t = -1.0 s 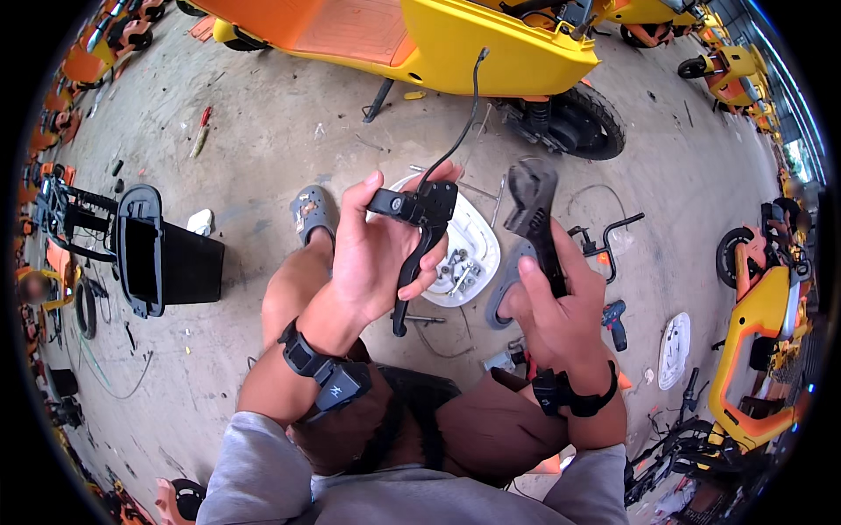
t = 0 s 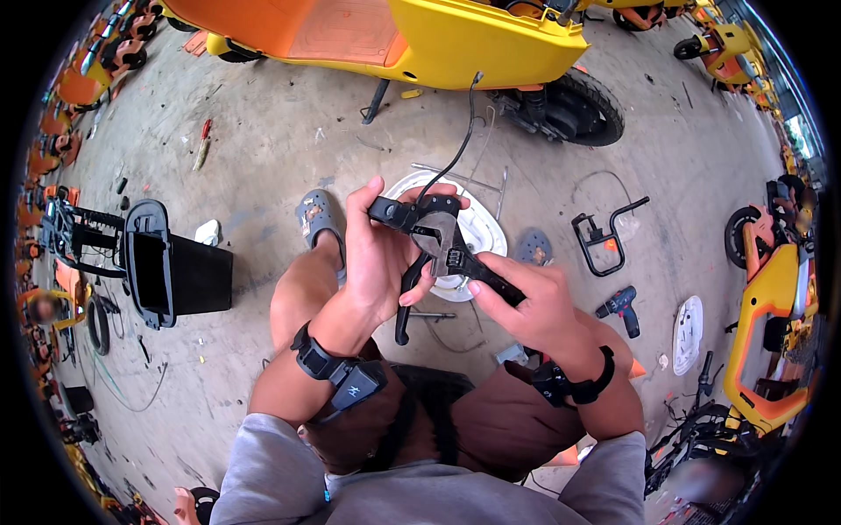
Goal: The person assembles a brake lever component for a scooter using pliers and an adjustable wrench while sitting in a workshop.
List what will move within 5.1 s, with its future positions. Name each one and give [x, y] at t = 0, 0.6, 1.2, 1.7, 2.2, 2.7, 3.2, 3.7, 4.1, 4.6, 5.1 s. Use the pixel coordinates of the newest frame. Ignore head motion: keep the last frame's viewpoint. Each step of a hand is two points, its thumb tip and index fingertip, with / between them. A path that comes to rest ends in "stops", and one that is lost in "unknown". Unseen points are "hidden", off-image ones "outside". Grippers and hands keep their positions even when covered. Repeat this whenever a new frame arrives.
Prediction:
black brake lever with cable: [420, 226] [420, 266] [399, 236] [382, 230] [385, 233] [387, 233] [390, 240] [408, 241] [415, 240] [409, 235] [397, 233]
black adjustable wrench: [481, 273] [493, 263] [486, 252] [485, 228] [505, 187] [517, 217] [560, 195] [559, 213] [531, 226] [514, 230] [493, 229]
left hand: [373, 169]/[457, 194] [407, 201]/[461, 248] [356, 182]/[419, 200] [367, 192]/[382, 197] [360, 183]/[397, 199] [356, 183]/[397, 200] [362, 189]/[402, 209] [390, 197]/[425, 219] [392, 197]/[430, 220] [382, 193]/[423, 215] [369, 195]/[409, 206]
right hand: [474, 290]/[480, 258] [501, 279]/[505, 252] [500, 271]/[505, 250] [490, 246]/[481, 214] [504, 227]/[525, 176] [531, 221]/[554, 168] [557, 203]/[570, 171] [568, 206]/[573, 189] [604, 202]/[596, 183] [586, 203]/[574, 191] [562, 206]/[548, 201]

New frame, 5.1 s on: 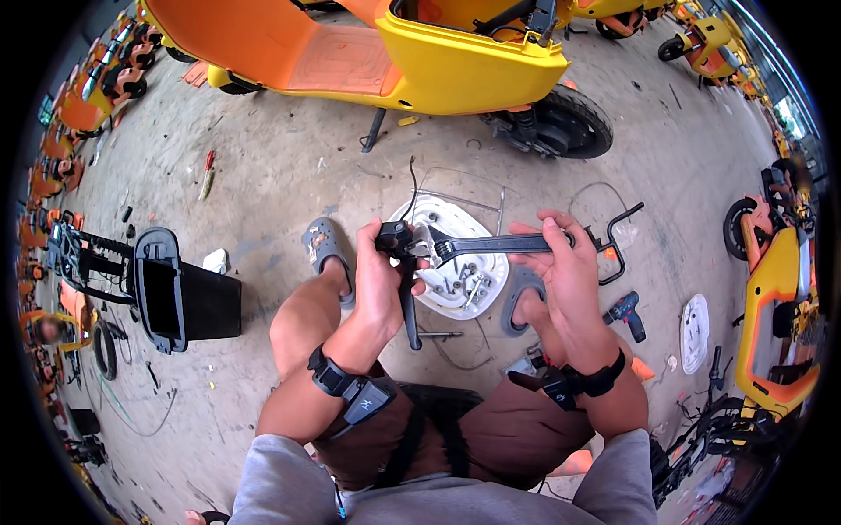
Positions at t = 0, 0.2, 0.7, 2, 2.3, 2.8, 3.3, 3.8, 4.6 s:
black adjustable wrench: [491, 244] [486, 246] [497, 235] [481, 242] [479, 244] [479, 243] [480, 246] [482, 241] [473, 237]
left hand: [375, 219]/[412, 228] [379, 221]/[416, 229] [353, 209]/[397, 213] [364, 213]/[398, 212] [366, 212]/[393, 207] [364, 213]/[396, 210] [351, 212]/[387, 214] [357, 208]/[399, 214] [359, 208]/[394, 204]
right hand: [554, 217]/[541, 214] [542, 219]/[528, 216] [571, 215]/[558, 207] [554, 222]/[541, 211] [549, 230]/[534, 218] [546, 227]/[529, 217] [540, 226]/[520, 225] [548, 221]/[530, 223] [546, 224]/[528, 224]

